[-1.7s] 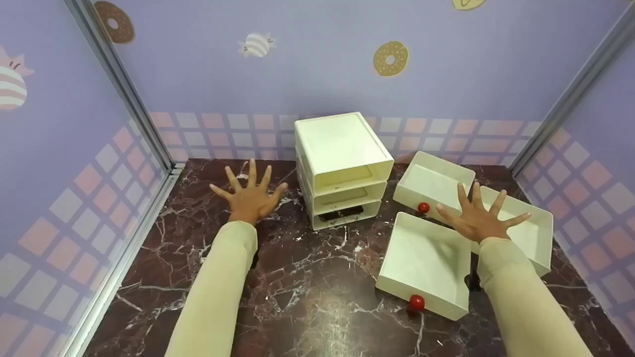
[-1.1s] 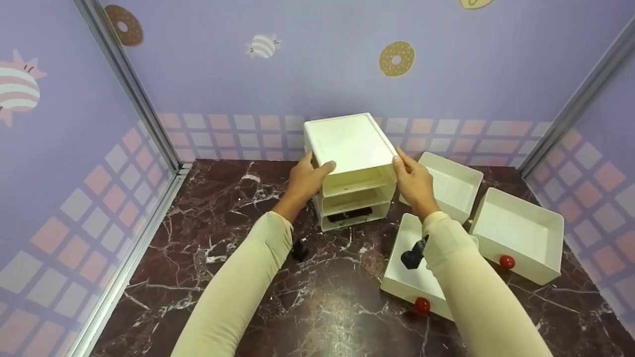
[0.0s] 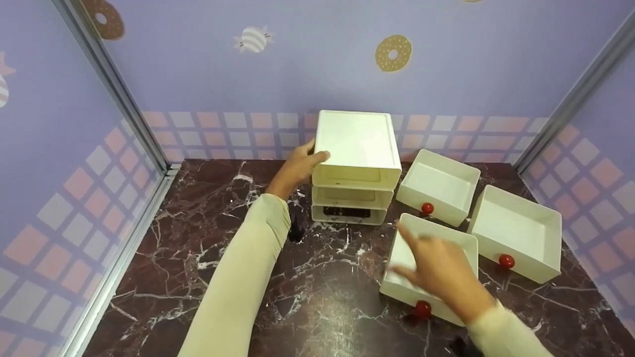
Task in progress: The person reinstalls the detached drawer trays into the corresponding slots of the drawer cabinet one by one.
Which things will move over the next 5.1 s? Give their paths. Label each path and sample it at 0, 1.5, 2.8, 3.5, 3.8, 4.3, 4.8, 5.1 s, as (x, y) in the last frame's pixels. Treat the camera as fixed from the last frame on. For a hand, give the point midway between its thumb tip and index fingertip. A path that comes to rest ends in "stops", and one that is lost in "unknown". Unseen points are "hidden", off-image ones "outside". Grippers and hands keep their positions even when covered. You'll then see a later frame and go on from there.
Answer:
white drawer with red knob: (430, 265) (365, 263) (344, 253) (347, 246) (347, 244) (346, 244) (346, 241) (347, 236)
right hand: (386, 238) (365, 306) (343, 303) (343, 279) (340, 279) (329, 304) (331, 293) (333, 283)

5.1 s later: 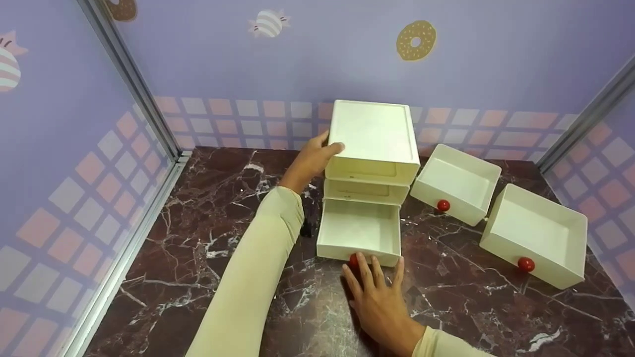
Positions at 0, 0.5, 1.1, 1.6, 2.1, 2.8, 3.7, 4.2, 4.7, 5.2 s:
white drawer with red knob: (360, 232) (362, 226) (361, 218) (362, 211) (363, 208) (353, 206) stops
white drawer with red knob: (456, 183) (456, 183) (456, 183) (456, 183) (456, 183) (456, 183) (456, 179) (460, 176) (467, 176) (456, 206)
right hand: (343, 279) (344, 263) (344, 247) (345, 234) (346, 226) (382, 218) (436, 193) (442, 191) (449, 199) (435, 232)

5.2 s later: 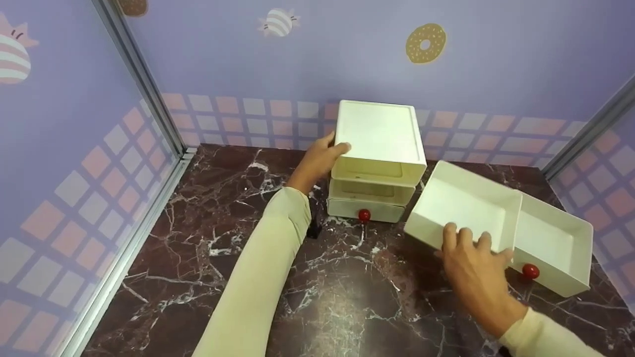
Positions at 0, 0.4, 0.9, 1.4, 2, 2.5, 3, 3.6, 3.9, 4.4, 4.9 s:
white drawer with red knob: (464, 210) (445, 241) (406, 250) (370, 241) (372, 225) (371, 220) (372, 221) (373, 215) (373, 208) (371, 199) (372, 192)
right hand: (441, 236) (422, 268) (386, 285) (356, 278) (358, 261) (357, 246) (340, 293) (349, 274) (348, 258) (347, 228) (346, 214)

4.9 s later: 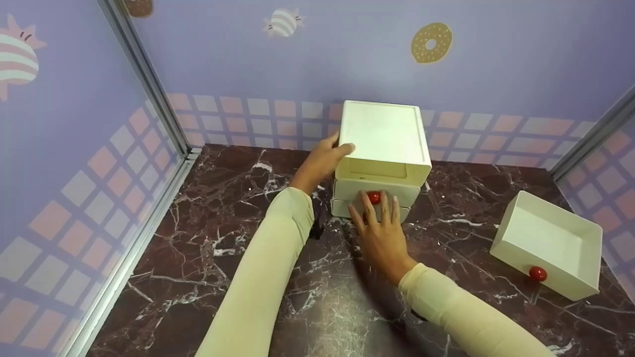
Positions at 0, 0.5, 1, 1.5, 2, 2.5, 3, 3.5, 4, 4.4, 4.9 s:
white drawer with red knob: (548, 245) (548, 245) (548, 245) (548, 245) (546, 242) (545, 241) (512, 242) (471, 250) (442, 259) (427, 266) (392, 271)
right hand: (350, 215) (355, 222) (423, 231) (503, 257) (533, 257) (527, 264) (495, 265) (455, 277) (424, 287) (410, 303) (379, 309)

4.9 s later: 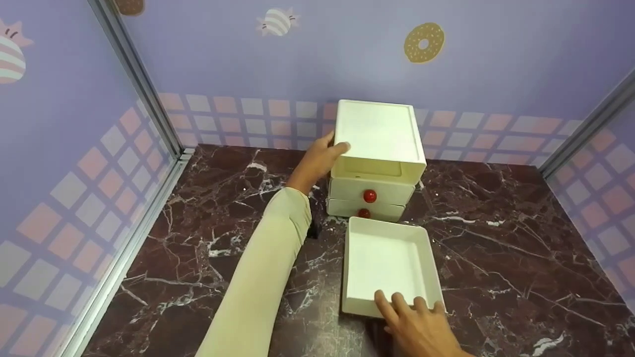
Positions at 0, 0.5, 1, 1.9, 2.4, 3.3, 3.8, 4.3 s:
white plastic drawer cabinet: (377, 155) (377, 156) (376, 153) (378, 143) (378, 141) (377, 143) stops
white drawer with red knob: (390, 268) (375, 266) (379, 240) (380, 215) (380, 209) (380, 201) (378, 192) (378, 172)
right hand: (376, 306) (365, 306) (367, 283) (371, 258) (365, 245) (361, 250) (356, 232) (370, 198)

